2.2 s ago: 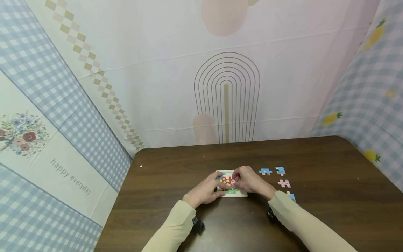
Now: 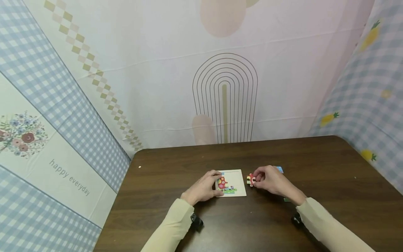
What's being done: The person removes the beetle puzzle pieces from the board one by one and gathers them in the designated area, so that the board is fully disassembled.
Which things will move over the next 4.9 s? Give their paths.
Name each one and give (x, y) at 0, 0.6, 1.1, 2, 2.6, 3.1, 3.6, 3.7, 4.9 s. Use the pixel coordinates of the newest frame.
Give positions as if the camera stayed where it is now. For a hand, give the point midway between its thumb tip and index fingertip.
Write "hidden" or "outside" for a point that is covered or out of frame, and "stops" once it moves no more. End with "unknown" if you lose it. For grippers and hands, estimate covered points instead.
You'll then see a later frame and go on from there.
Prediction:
red and yellow puzzle piece: (251, 180) (264, 181) stops
right hand: (255, 183) (267, 184) (270, 186) (263, 176) (235, 190) (234, 192) (233, 191) (233, 191) (238, 187)

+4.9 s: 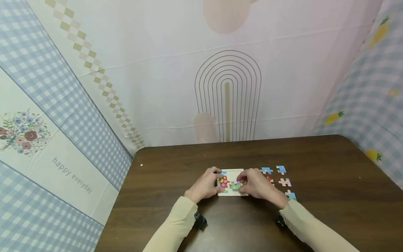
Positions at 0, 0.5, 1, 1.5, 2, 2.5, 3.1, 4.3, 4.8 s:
green grass puzzle piece: (236, 186) (248, 187) (261, 191) (270, 194) stops
right hand: (240, 186) (250, 189) (264, 193) (273, 196) (275, 197) (261, 186) (230, 175) stops

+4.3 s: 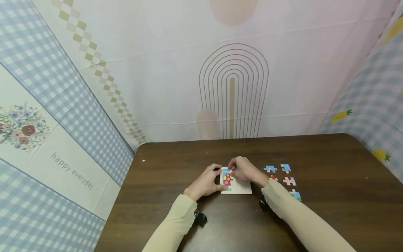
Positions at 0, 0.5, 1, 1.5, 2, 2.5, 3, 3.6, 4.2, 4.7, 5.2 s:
blue corner puzzle piece: (225, 172) (225, 171) (225, 171) (225, 171) (226, 171) (235, 167) (248, 166) (255, 166) stops
left hand: (225, 177) (226, 178) (226, 179) (226, 184) (227, 186) (227, 178) stops
right hand: (231, 172) (231, 172) (230, 172) (230, 173) (231, 172) (238, 168) (251, 167) (258, 167) (258, 166) (252, 163) (232, 175)

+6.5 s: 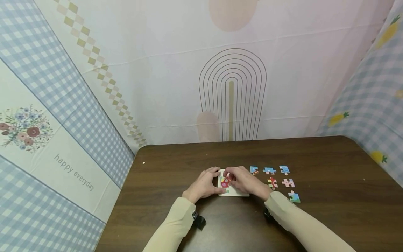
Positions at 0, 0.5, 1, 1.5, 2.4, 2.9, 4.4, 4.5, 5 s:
red spotted puzzle piece: (225, 180) (226, 180) (226, 180) (229, 179) (255, 183) (257, 184) hidden (259, 184) (259, 184)
right hand: (228, 180) (229, 179) (231, 179) (236, 179) (260, 186) (263, 186) (232, 190) (229, 191) (228, 191)

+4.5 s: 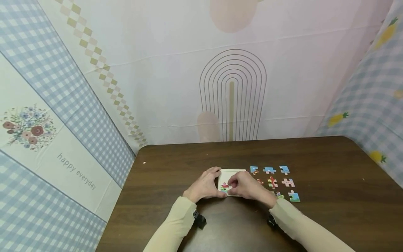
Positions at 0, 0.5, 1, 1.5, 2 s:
pink flower corner puzzle piece: (225, 188) (225, 187) (225, 187) (225, 186) (237, 187)
right hand: (229, 190) (228, 190) (229, 189) (229, 190) (241, 189)

